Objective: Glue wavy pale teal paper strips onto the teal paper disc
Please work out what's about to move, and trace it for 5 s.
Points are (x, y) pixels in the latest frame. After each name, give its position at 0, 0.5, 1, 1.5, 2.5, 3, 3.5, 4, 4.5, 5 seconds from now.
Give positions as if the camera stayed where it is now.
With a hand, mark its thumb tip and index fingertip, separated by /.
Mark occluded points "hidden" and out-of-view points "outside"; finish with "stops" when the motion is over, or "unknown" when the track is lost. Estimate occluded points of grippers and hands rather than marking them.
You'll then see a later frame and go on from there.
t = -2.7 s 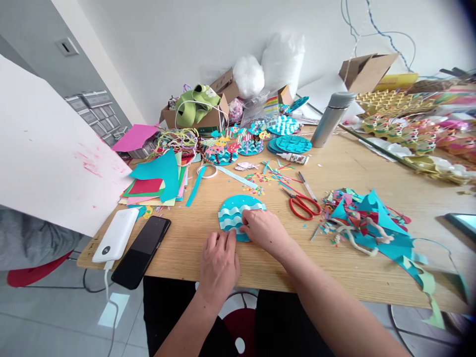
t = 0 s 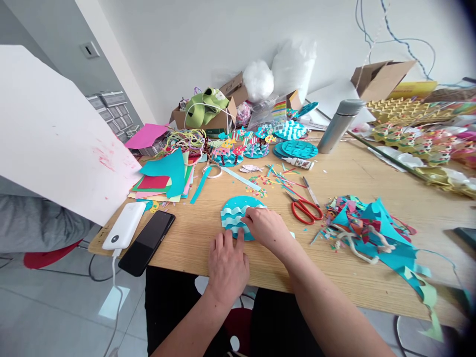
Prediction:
left hand: (240, 251)/(243, 229) (240, 250)/(243, 229) (238, 250)/(243, 231) (237, 248)/(240, 223) (228, 236)/(227, 213) (227, 241)/(233, 216) (230, 242)/(237, 222) stops
right hand: (244, 218)/(248, 221) (247, 217)/(250, 220) (254, 211)/(256, 215) (252, 212)/(256, 216) (250, 232)/(246, 218) (252, 233)/(246, 221) (253, 229)/(248, 222) stops

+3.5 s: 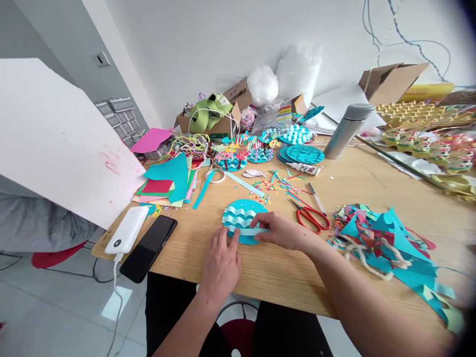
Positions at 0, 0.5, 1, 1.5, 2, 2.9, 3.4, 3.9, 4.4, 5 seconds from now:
left hand: (232, 250)/(240, 230) (232, 250)/(240, 231) (232, 251)/(239, 230) (232, 251)/(239, 229) (232, 250)/(239, 232) (231, 250)/(239, 231) (231, 249)/(236, 230) (232, 248)/(238, 226) (234, 237)/(241, 220) (234, 237)/(247, 235)
right hand: (256, 238)/(251, 230) (257, 239)/(252, 231) (258, 238)/(253, 232) (256, 238)/(252, 232) (254, 236)/(253, 233) (256, 230)/(255, 233) (257, 232)/(258, 231) (261, 231)/(260, 228) (268, 229)/(265, 227) (261, 235)/(258, 228)

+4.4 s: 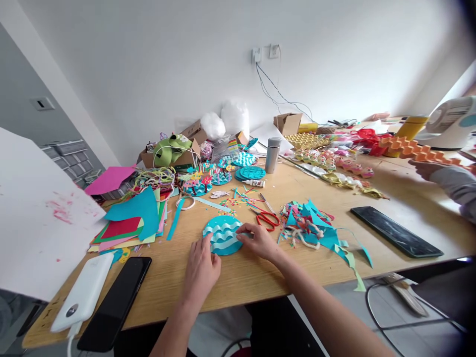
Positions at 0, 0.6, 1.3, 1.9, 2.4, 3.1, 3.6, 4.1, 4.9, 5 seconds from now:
left hand: (212, 253)/(215, 236) (212, 254)/(222, 248) (222, 251)/(223, 251) (226, 249)/(224, 251) (225, 248)/(225, 252) (222, 248)/(224, 244) (225, 243)/(227, 240) (227, 243)/(229, 245) (216, 244)/(223, 244) (215, 245)/(223, 247)

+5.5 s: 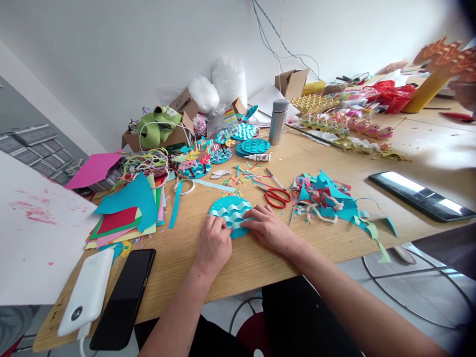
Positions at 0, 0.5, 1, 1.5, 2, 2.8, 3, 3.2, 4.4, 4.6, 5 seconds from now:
pale teal paper strip: (234, 225) (235, 225) (235, 225) (235, 226) (235, 226) (234, 226) (235, 226) (236, 225) (246, 221) (247, 222) (248, 218)
left hand: (226, 231)/(233, 234) (226, 231)/(233, 234) (227, 231)/(233, 234) (227, 230)/(233, 234) (226, 230)/(233, 234) (226, 231)/(233, 234) (226, 230)/(233, 233) (225, 231)/(231, 234) (233, 233)/(242, 228) stops
right hand: (249, 225)/(239, 227) (250, 225)/(239, 227) (250, 226)/(239, 228) (251, 226)/(241, 229) (250, 227)/(240, 229) (250, 228)/(240, 230) (249, 228)/(241, 230) (249, 228)/(243, 231) (255, 225)/(250, 218) (261, 227)/(259, 219) (257, 223)/(256, 219)

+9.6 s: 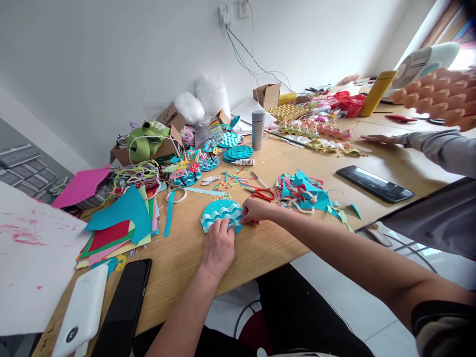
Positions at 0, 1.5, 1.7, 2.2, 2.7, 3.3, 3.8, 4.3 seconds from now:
left hand: (231, 233)/(236, 229) (200, 225)/(188, 207) (205, 227)/(192, 207) (209, 233)/(198, 209) (209, 233)/(195, 207) (208, 234)/(198, 209) (203, 226)/(194, 207) (191, 222)/(186, 208)
right hand: (239, 226)/(246, 223) (237, 227)/(246, 221) (237, 228)/(246, 221) (235, 227)/(246, 221) (236, 226)/(246, 221) (235, 219)/(248, 220) (212, 191)/(216, 191) (200, 194)/(200, 190)

